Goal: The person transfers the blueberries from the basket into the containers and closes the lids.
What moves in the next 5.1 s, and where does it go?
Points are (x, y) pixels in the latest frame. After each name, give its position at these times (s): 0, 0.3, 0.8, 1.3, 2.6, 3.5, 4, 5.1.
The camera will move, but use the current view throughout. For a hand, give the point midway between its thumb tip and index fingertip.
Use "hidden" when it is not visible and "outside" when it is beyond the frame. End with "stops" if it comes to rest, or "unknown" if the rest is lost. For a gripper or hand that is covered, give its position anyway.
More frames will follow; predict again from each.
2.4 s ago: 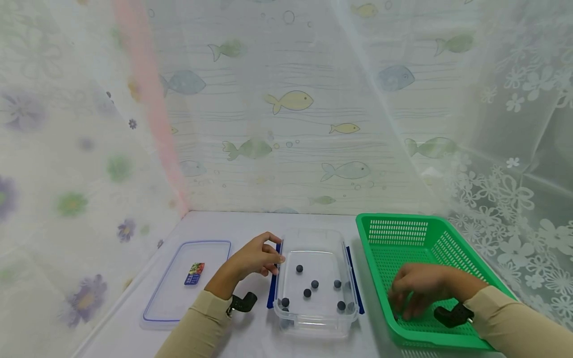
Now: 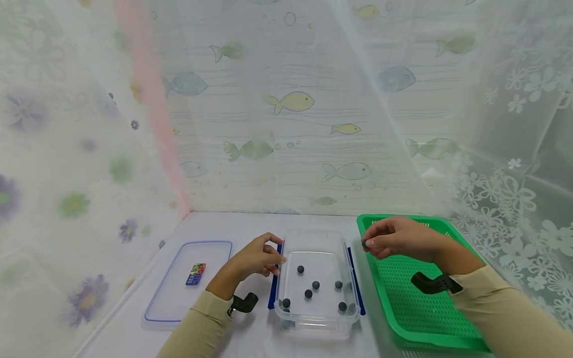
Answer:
dark blueberry: (365, 246) (354, 245) (340, 245) (301, 330) stops
right hand: (364, 245) (352, 243) (338, 243) (334, 245) (372, 259) (396, 303) (398, 320) (432, 326)

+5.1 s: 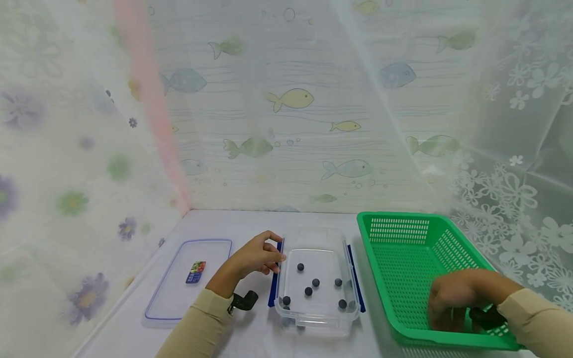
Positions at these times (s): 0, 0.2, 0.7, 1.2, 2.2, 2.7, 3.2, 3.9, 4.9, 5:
clear lid with blue rim and label: (191, 278) (191, 278) (191, 278) (191, 278) (191, 278) (191, 278) (192, 276) (192, 276) (204, 256) (207, 253)
left hand: (282, 249) (282, 249) (281, 250) (236, 254) (168, 261) (168, 266) (170, 268) (169, 269) (178, 253) (179, 250)
right hand: (432, 324) (445, 325) (419, 268) (376, 250) (252, 256) (224, 265) (213, 272) (209, 272) (229, 244) (232, 241)

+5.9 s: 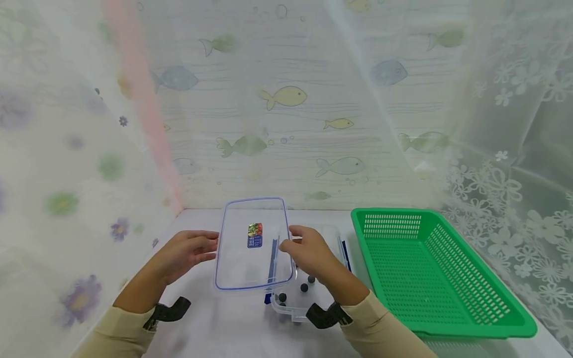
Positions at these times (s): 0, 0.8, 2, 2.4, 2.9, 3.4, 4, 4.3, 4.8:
clear lid with blue rim and label: (255, 243) (302, 256) (310, 261) (310, 261) (307, 261) stops
left hand: (216, 238) (261, 247) (272, 252) (274, 256) (274, 257) (270, 259) (270, 261) (271, 263) (271, 258)
right hand: (282, 235) (326, 251) (329, 259) (339, 253) (337, 260) (332, 261) (333, 268) (334, 268) (339, 261)

